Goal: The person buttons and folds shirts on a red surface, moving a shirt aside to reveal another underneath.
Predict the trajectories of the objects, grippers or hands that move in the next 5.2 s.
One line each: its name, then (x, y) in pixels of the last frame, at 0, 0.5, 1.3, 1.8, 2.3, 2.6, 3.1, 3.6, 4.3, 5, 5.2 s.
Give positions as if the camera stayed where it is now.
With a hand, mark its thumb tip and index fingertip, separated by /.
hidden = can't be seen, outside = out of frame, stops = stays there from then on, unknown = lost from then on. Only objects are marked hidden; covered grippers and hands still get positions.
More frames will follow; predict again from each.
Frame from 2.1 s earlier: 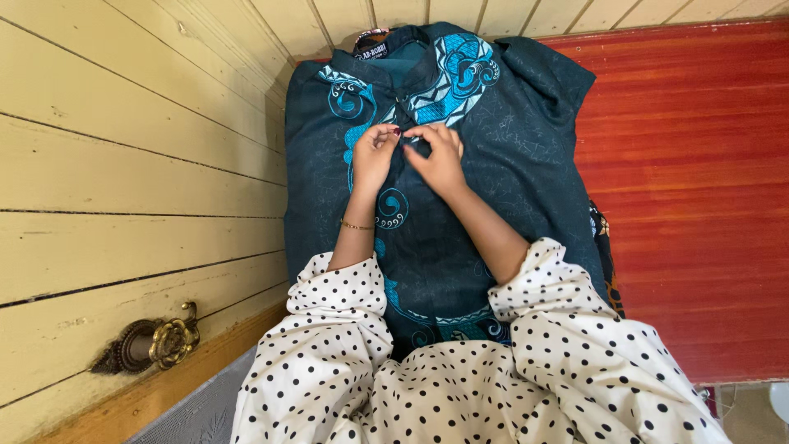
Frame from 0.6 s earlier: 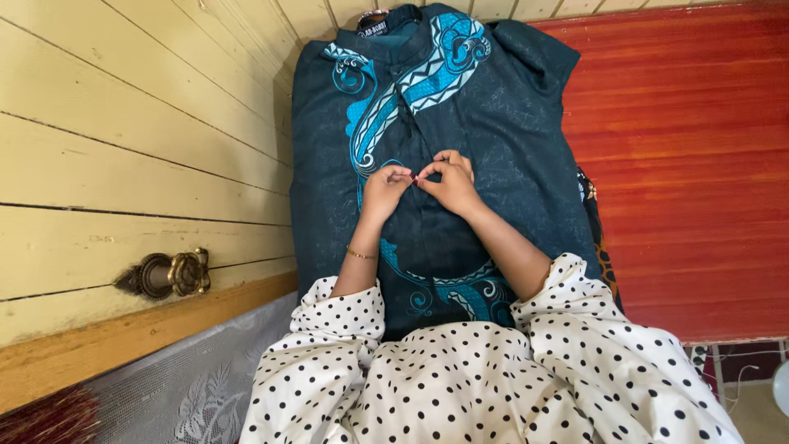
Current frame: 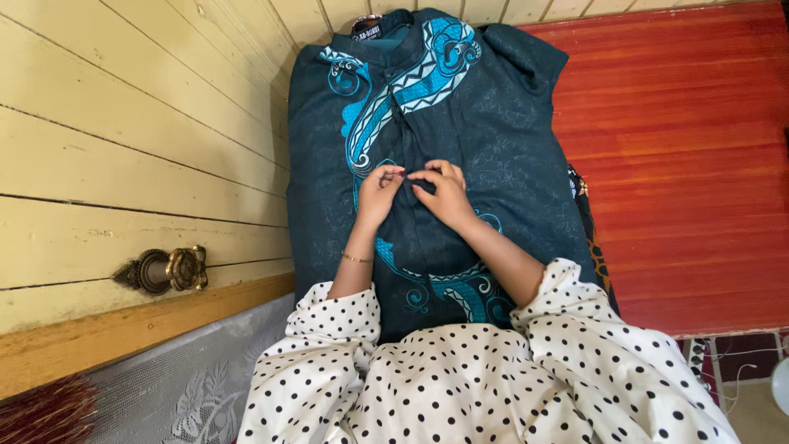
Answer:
dark teal shirt with turquoise swirls: (429, 197) (428, 187) (429, 192) (430, 179) (438, 170) (434, 173) (435, 174) (437, 175) (435, 178) (432, 193) (431, 197)
left hand: (400, 175)/(402, 170) (297, 234)/(290, 231) (267, 238)/(255, 235) (355, 197)/(344, 185) (427, 188)/(424, 183) (429, 198)/(425, 192) (426, 199)/(423, 194) (429, 200)/(426, 196) (430, 212)/(427, 207) (444, 276)/(440, 270) (440, 282)/(438, 278)
right hand: (418, 187)/(416, 176) (563, 217)/(577, 207) (629, 183)/(634, 185) (492, 180)/(501, 163) (451, 180)/(455, 176) (451, 192)/(441, 191) (437, 199)/(439, 193) (439, 200)/(442, 195) (442, 252)/(452, 241) (460, 271)/(453, 268) (451, 284)/(452, 276)

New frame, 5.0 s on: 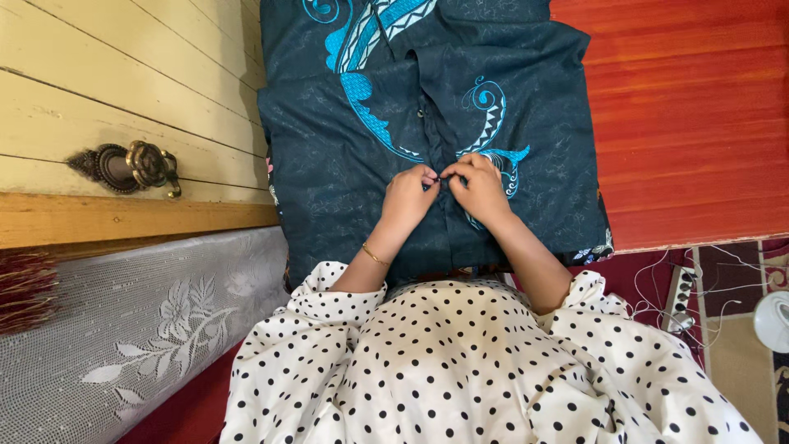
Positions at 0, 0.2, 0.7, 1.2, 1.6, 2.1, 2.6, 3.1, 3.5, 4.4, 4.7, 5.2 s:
dark teal shirt with turquoise swirls: (427, 92) (425, 98) (420, 113) (417, 121) (416, 124) (419, 140) (419, 141) (423, 122) (419, 97) (396, 65) (400, 63) (416, 76)
left hand: (436, 182)/(432, 177) (432, 189)/(430, 185) (428, 196)/(422, 184) (336, 196)/(328, 186) (276, 228)/(265, 227) (269, 278)/(258, 274) (269, 265)/(270, 266) (275, 241)/(270, 242) (279, 69)/(276, 63) outside outside outside
right hand: (452, 179)/(445, 175) (443, 192)/(444, 185) (439, 197)/(443, 190) (518, 187)/(528, 169) (582, 192)/(597, 190) (615, 232)/(617, 228) (601, 239)/(597, 236) (594, 218)/(598, 216) (514, 42)/(521, 26) outside outside outside

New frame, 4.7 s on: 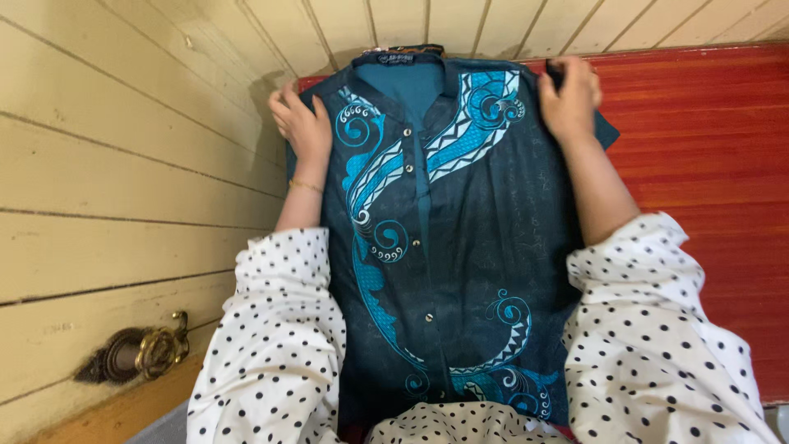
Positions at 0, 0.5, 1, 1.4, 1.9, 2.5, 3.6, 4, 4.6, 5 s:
dark teal shirt with turquoise swirls: (441, 241) (456, 240) (456, 236) (471, 249) (473, 266) (538, 296) stops
left hand: (319, 98)/(300, 84) (439, 121)/(431, 113) (444, 122)/(433, 112) (454, 140)/(445, 119) (472, 201)/(457, 190) (597, 325)/(602, 297) (787, 366)/(775, 338) (751, 362)/(740, 326) (689, 318)/(673, 287) outside
right hand: (546, 81)/(558, 66) (609, 136)/(624, 129) (669, 156)/(663, 151) (683, 152)/(687, 122) (527, 286)/(525, 258) (693, 356)/(703, 337) outside outside/(764, 356) outside/(776, 326) outside

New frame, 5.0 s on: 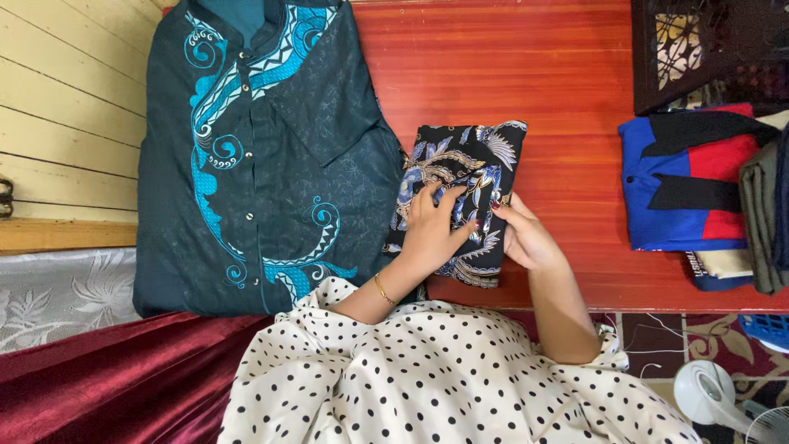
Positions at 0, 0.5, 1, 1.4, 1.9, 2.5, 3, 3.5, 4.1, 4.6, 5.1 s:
black batik shirt with blue flowers: (459, 203) (460, 206) (473, 185) (453, 188) (445, 177) (382, 195) (378, 197) (417, 198) (441, 203) (432, 199) (428, 188)
left hand: (473, 226)/(459, 188) (488, 231)/(456, 178) (363, 193)/(367, 170) (375, 189)/(362, 173) (367, 174)/(349, 147) (220, 197)/(179, 188) (291, 195)/(264, 184) (289, 192)/(262, 182) (368, 232)/(361, 227) (396, 253)/(379, 206) (264, 212)/(262, 203)
right hand: (497, 207)/(489, 186) (496, 206)/(485, 182) (584, 189)/(588, 173) (460, 202)/(476, 172) (548, 187)/(547, 167) (509, 194)/(524, 171) (437, 206)/(455, 173) (585, 186)/(589, 165) (512, 212)/(537, 189) (537, 156)/(539, 129) (542, 211)/(550, 177)

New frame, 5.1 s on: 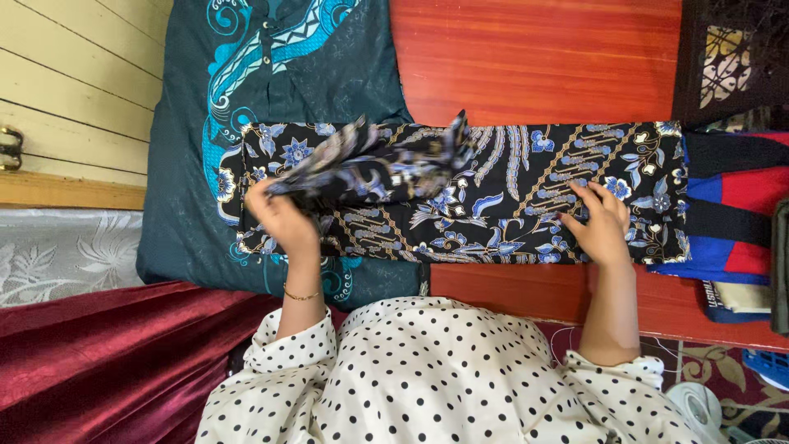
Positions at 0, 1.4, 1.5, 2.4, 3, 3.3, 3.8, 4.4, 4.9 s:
black batik shirt with blue flowers: (450, 191) (604, 92) (597, 55) (412, 142) (401, 147) (409, 146) (386, 173) (389, 166) (414, 161)
left hand: (276, 192)/(274, 183) outside outside (360, 192)/(349, 188) (350, 193)/(358, 192) (325, 182)/(332, 177) (248, 236)/(246, 232) (254, 156)/(246, 153) (161, 200)/(148, 207)

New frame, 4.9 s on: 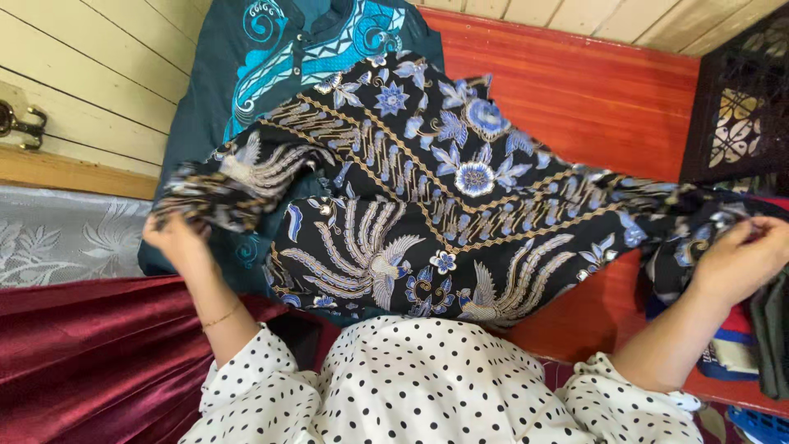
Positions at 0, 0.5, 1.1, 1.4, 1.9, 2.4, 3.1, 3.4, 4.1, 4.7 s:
black batik shirt with blue flowers: (438, 203) (432, 185) (433, 189) (445, 195) (444, 231) (449, 241) (276, 147) (300, 145) (259, 97) (303, 95)
left hand: (177, 210)/(162, 214) (353, 158)/(323, 142) (331, 171)/(329, 159) (265, 187)/(264, 183) (311, 158)/(322, 147) (324, 155)/(316, 150) outside (130, 0)/(128, 4) outside outside
right hand: (735, 237)/(745, 232) (582, 197)/(601, 183) (595, 206)/(602, 204) (724, 211)/(729, 210) (600, 210)/(613, 191) (598, 210)/(608, 208) (486, 31)/(495, 28) (431, 50)/(442, 44) (431, 0)/outside outside

